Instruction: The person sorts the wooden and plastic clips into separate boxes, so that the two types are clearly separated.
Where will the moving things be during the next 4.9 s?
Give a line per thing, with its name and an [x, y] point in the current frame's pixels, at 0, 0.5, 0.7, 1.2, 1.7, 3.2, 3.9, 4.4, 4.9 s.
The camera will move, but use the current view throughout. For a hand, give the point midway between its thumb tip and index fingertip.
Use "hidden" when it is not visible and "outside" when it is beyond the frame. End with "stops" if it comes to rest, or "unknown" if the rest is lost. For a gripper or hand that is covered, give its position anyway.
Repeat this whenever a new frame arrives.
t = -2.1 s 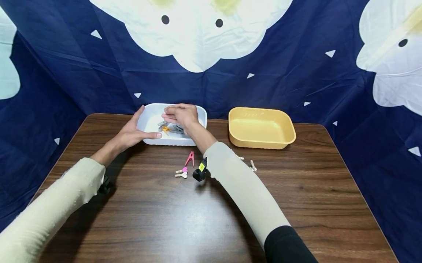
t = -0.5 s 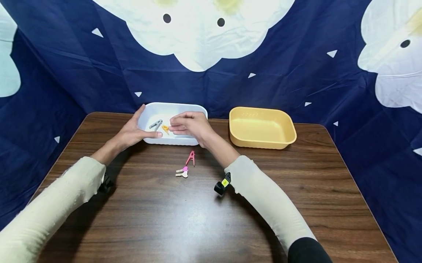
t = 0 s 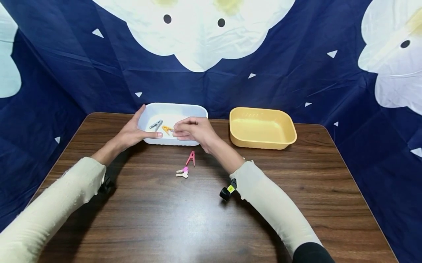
right hand: [168, 127] [174, 133] [175, 135] [179, 140] [183, 148] [189, 161] stops

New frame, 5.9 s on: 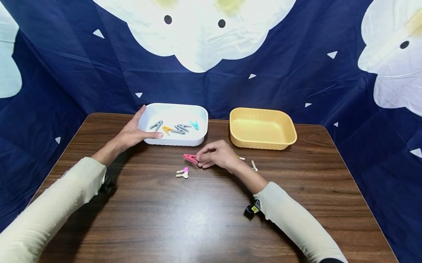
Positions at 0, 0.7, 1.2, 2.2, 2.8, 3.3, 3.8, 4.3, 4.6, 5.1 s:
red plastic clip: [191, 158] [186, 150] [188, 138] [185, 119] [178, 114] [173, 110] [171, 111] [172, 122] stops
right hand: [191, 159] [188, 150] [189, 138] [185, 121] [178, 117] [172, 113] [169, 113] [168, 116] [169, 115] [172, 114]

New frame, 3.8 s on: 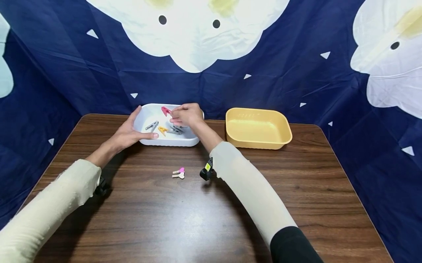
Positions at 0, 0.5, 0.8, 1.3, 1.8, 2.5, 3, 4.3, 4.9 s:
red plastic clip: [166, 111] [168, 122] stops
right hand: [164, 113] [164, 117] [165, 116] [167, 115] [175, 112] [198, 112] [212, 113] [274, 126] [286, 130]

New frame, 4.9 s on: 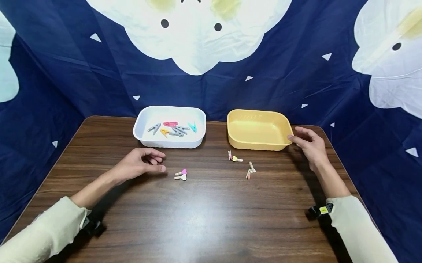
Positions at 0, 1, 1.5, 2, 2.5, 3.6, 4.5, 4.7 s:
left hand: [159, 164] [167, 170] [169, 172] [171, 175] [172, 174] [173, 170] [175, 170] [177, 170]
right hand: [288, 131] [277, 127] stops

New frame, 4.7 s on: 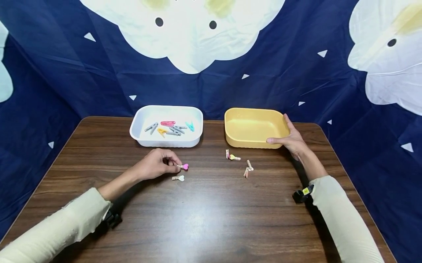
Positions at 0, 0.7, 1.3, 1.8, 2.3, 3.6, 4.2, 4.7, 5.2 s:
wooden clip with pink heart: [183, 167] [193, 163] [199, 158] [206, 154] [211, 149] [225, 143] [233, 137] [238, 133] [243, 129]
left hand: [174, 169] [183, 166] [190, 162] [197, 158] [202, 152] [217, 145] [225, 139] [229, 135] [233, 131]

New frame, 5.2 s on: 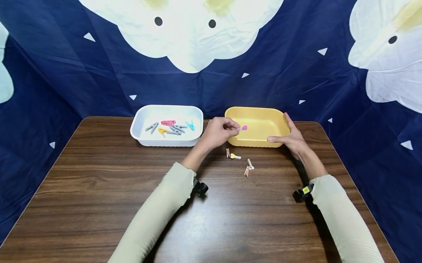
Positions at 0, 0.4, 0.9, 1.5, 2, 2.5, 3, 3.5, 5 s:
wooden clip with pink heart: [243, 128] [244, 126] [251, 122] [257, 122] [259, 118] [260, 114] [257, 131] stops
left hand: [233, 130] [236, 129] [243, 125] [249, 125] [251, 120] [252, 116] [253, 116] [257, 121] [247, 125]

